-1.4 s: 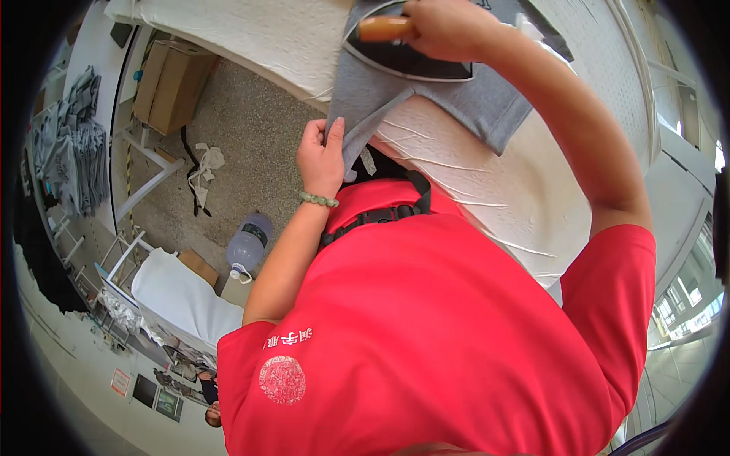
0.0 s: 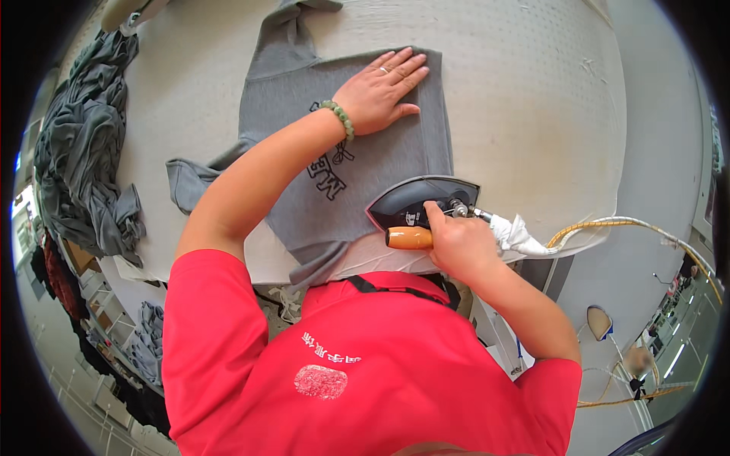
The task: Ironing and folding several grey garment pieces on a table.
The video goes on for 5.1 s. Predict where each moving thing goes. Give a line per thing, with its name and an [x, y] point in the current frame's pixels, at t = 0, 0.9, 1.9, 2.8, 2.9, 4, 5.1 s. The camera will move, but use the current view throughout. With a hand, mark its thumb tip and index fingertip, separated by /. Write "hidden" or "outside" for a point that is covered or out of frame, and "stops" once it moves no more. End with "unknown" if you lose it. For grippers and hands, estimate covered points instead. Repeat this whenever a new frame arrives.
black steam iron with wooden handle: [420, 209] [338, 53] [448, 169] [501, 182] [505, 179] [460, 166] [523, 166]
grey MERCI hoodie: [336, 154] [332, 155] [340, 143] [340, 143] [340, 143] [330, 144] [246, 242]
left hand: [416, 103]/[425, 66] [294, 56]/[294, 53] [323, 76]/[330, 48] [386, 123]/[352, 78] [419, 133]/[392, 84] [318, 256]/[317, 246] [222, 367]/[216, 353]
right hand: [432, 241]/[430, 205] [359, 66]/[375, 47] [458, 179]/[476, 164] [511, 172]/[524, 172] [513, 170]/[526, 172] [467, 133]/[475, 124] [309, 127]/[289, 136]

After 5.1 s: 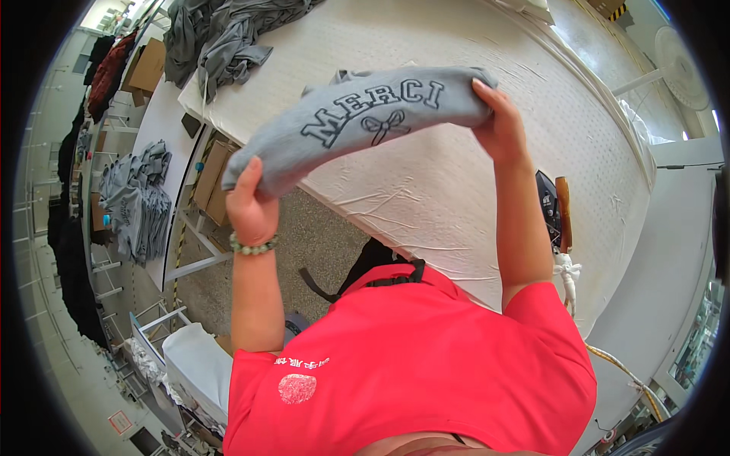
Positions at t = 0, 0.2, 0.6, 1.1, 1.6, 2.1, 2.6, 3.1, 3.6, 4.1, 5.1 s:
grey MERCI hoodie: [363, 114] [359, 138] [374, 155] [359, 172] [358, 174] [362, 170] [367, 167] [364, 165] [369, 151] [367, 149] [391, 192]
left hand: [253, 156]/[261, 145] [236, 155]/[250, 137] [301, 156]/[309, 150] [294, 184]/[285, 154] [302, 183]/[307, 171] [310, 171]/[319, 164] [313, 167]/[322, 159] [311, 164]/[322, 158] [343, 188]/[360, 171] [349, 176]/[361, 165] [316, 193]/[291, 176]
right hand: [466, 83]/[448, 84] [452, 119]/[435, 116] [420, 148]/[414, 137] [406, 164]/[397, 142] [392, 178]/[385, 153] [395, 171]/[387, 156] [402, 162]/[394, 150] [400, 161]/[392, 149] [388, 209]/[359, 165] [375, 206]/[357, 168] [464, 131]/[472, 114]

